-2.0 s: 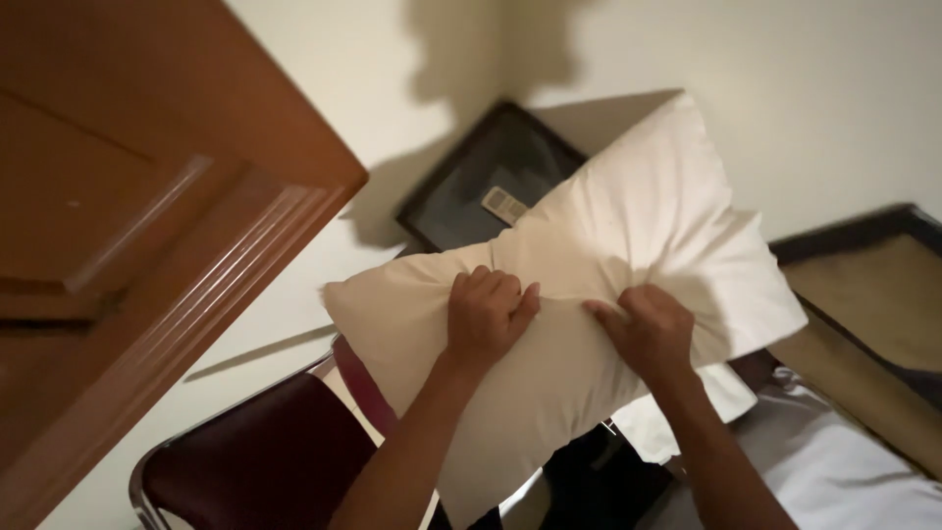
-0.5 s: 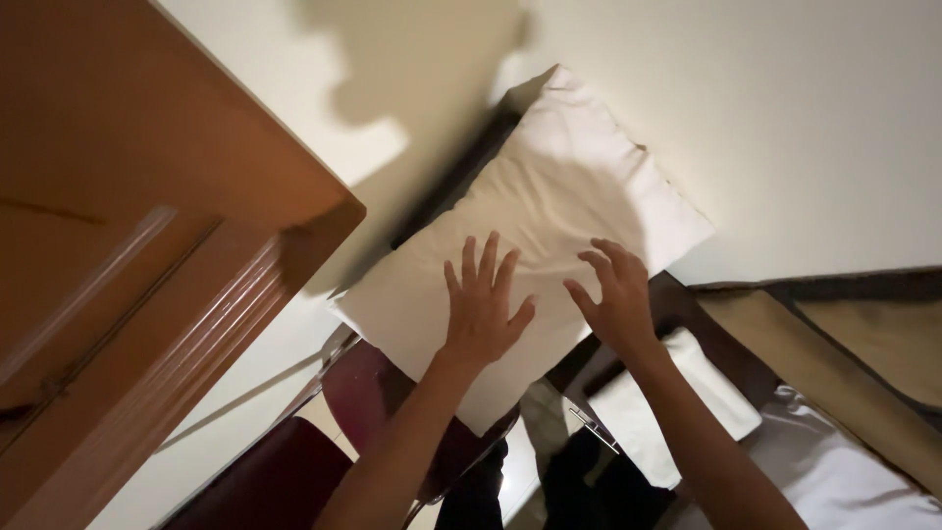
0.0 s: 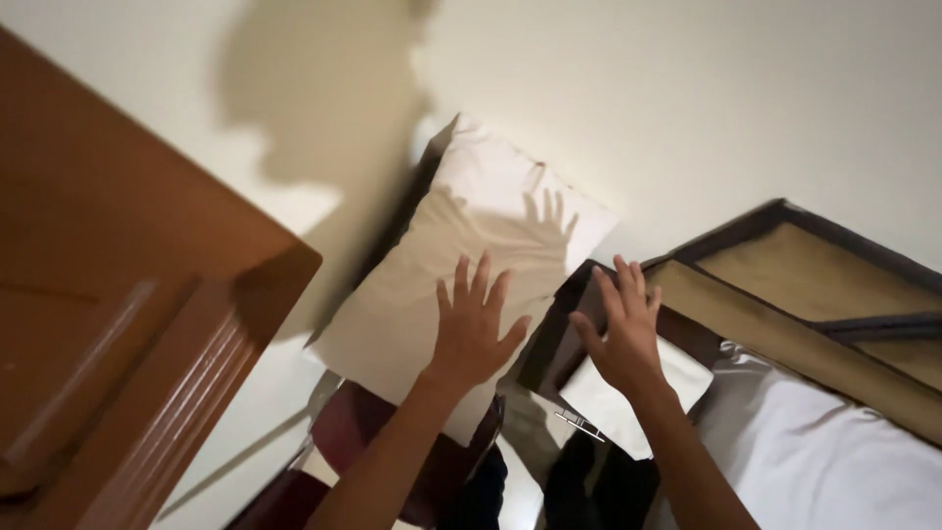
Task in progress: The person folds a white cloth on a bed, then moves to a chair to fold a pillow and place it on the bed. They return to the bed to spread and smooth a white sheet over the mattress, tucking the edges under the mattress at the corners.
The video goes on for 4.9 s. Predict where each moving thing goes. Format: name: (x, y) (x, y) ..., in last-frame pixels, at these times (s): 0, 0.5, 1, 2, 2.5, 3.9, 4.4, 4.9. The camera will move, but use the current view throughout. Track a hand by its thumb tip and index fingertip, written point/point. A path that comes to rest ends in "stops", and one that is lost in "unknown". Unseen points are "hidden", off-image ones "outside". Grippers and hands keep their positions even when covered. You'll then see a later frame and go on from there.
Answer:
left hand: (527, 320)/(504, 270) (623, 397)/(610, 330) outside/(791, 526) outside outside outside outside outside
right hand: (574, 318)/(598, 270) (684, 414)/(729, 371) outside outside outside outside outside outside

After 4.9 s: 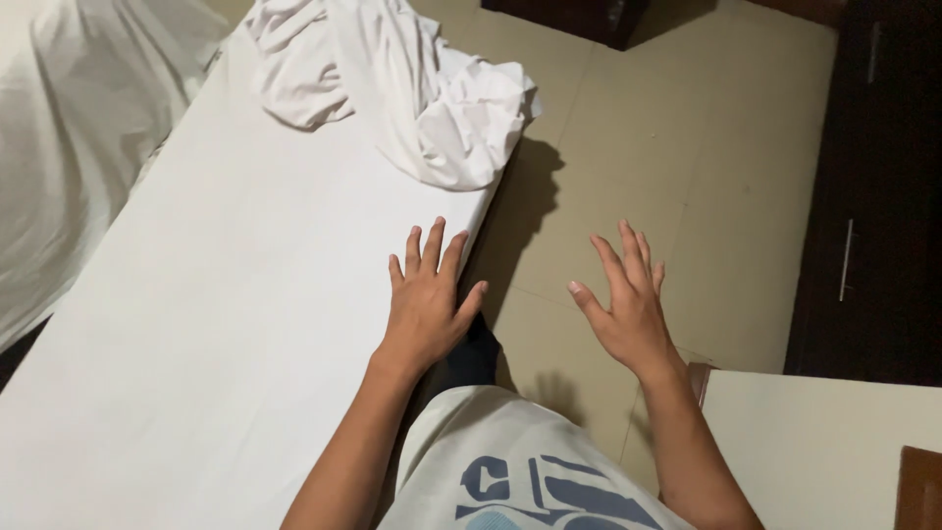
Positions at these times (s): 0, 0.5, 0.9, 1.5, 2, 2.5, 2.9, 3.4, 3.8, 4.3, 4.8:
loose white bed sheet: (390, 81) (390, 81) (390, 81) (390, 81) (390, 81) (397, 89) (387, 46) (360, 10) (333, 0) (344, 18) (352, 28)
left hand: (481, 288)/(460, 236) (488, 153)/(471, 104) (487, 89)/(469, 50) (468, 22)/outside (467, 82)/(443, 68) (460, 96)/(456, 98) (439, 85)/(435, 81) (399, 99)/(391, 93) (393, 108)/(352, 85) (357, 133)/(342, 122) (364, 114)/(349, 99)
right hand: (573, 288)/(595, 240) (556, 151)/(573, 106) (553, 84)/(565, 41) (504, 9)/outside (474, 72)/(473, 35) (491, 93)/(488, 86) (483, 46)/(475, 42) (423, 31)/(405, 22) (361, 67)/(344, 62) (374, 103)/(348, 95) (416, 94)/(393, 87)

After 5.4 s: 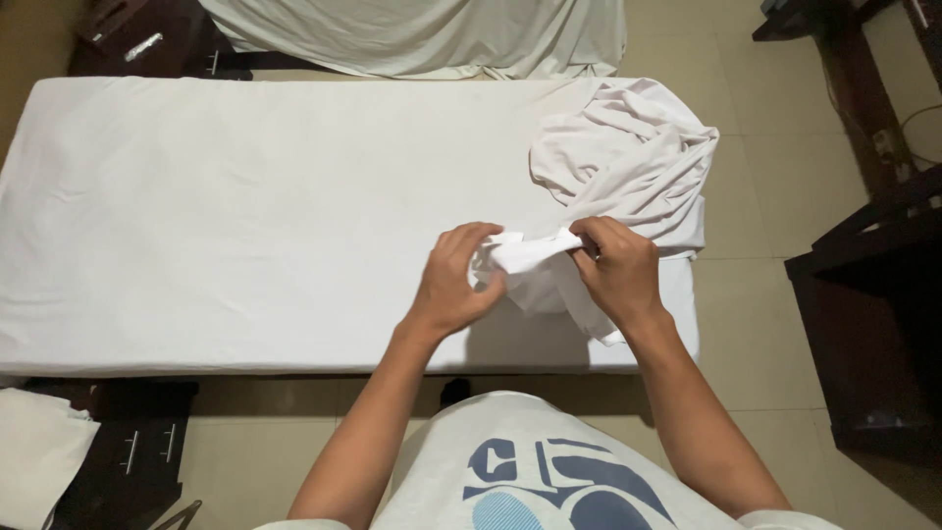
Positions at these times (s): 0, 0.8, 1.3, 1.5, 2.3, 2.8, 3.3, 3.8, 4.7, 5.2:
loose white bed sheet: (618, 191) (622, 189) (618, 214) (612, 221) (485, 337) (344, 383) (243, 429) (156, 388) (3, 375) outside
left hand: (497, 272)/(496, 233) (518, 273)/(500, 254) (485, 295)/(475, 283) (437, 302)/(428, 291) (245, 415)/(228, 405) (148, 479)/(128, 479) (86, 495)/(77, 500) (4, 469)/outside outside outside
right hand: (575, 247)/(577, 232) (543, 240)/(556, 228) (511, 236)/(525, 230) (483, 254)/(501, 244) (280, 401)/(263, 390) (129, 418)/(130, 410) (53, 399)/(42, 397) outside outside outside

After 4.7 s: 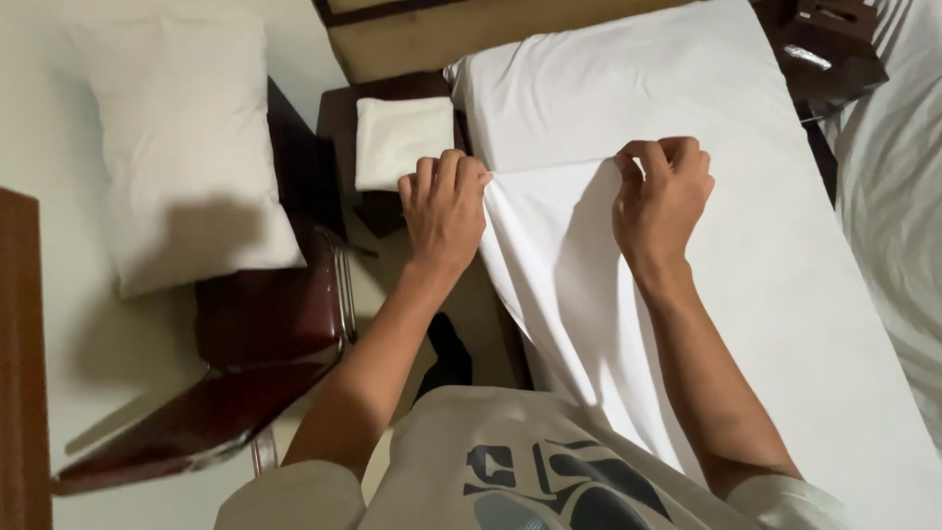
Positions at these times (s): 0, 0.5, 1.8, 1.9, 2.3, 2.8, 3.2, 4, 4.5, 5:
loose white bed sheet: (581, 294) (509, 158) outside outside outside outside (493, 39) (499, 81) (502, 98) (616, 386)
left hand: (485, 170)/(476, 175) (412, 36)/(401, 41) outside outside outside outside outside (456, 21)/(451, 18) (483, 57)/(473, 32) (490, 51)/(486, 16)
right hand: (633, 160)/(624, 155) (562, 26)/(552, 17) outside outside outside outside outside (500, 19)/outside (487, 54)/(496, 25) (527, 64)/(547, 38)

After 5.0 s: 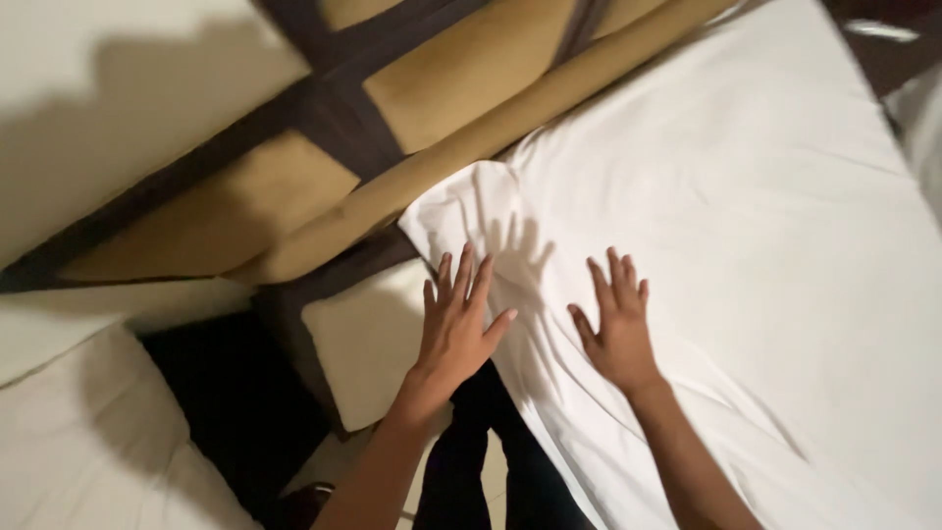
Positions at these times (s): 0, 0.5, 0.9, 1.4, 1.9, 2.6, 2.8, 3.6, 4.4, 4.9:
loose white bed sheet: (603, 405) (603, 405) (603, 405) (603, 405) (603, 405) (603, 405) (603, 405) (603, 405) outside outside
left hand: (511, 314)/(486, 256) (571, 419)/(570, 335) outside/(703, 475) outside outside outside outside (757, 525)/(787, 499) (747, 475)/(759, 472) outside
right hand: (571, 309)/(592, 262) (689, 465)/(757, 423) outside outside outside outside outside outside (781, 498)/(791, 498) outside

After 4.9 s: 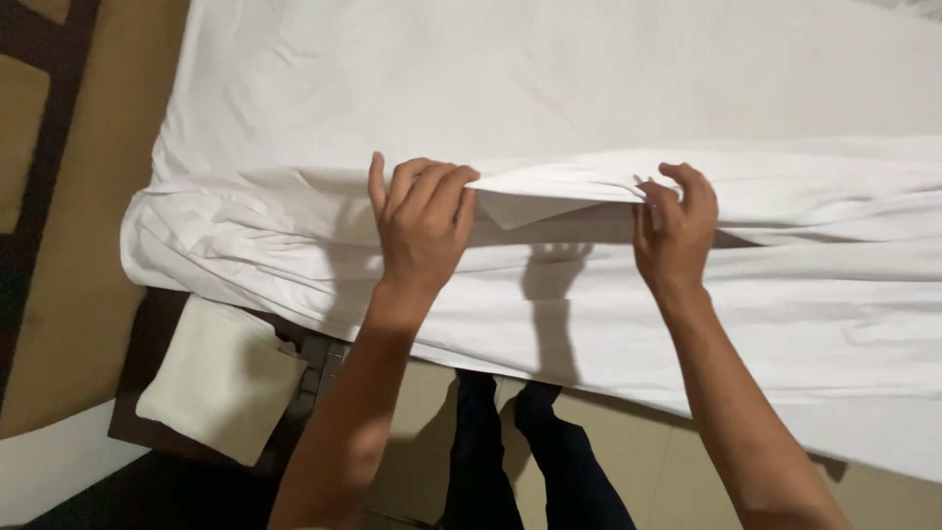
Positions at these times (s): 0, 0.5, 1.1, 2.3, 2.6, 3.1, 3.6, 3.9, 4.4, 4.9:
loose white bed sheet: (603, 272) (600, 257) (579, 257) (642, 267) (645, 271) (662, 289) (653, 295) (663, 284) (673, 302) (669, 294)
left hand: (472, 193)/(473, 177) (436, 176)/(432, 156) (535, 287)/(534, 244) (596, 268)/(598, 252) (515, 267)/(506, 253) (585, 361)/(594, 326) (520, 315)/(522, 312) (485, 284)/(484, 282) (691, 397)/(690, 335) (701, 383)/(701, 369)
right hand: (640, 201)/(644, 187) (601, 140)/(609, 115) (576, 253)/(573, 226) (662, 266)/(668, 245) (723, 258)/(717, 239) (635, 339)/(634, 317) (732, 287)/(735, 267) (938, 253)/outside (796, 351)/(798, 336) (771, 359)/(818, 342)

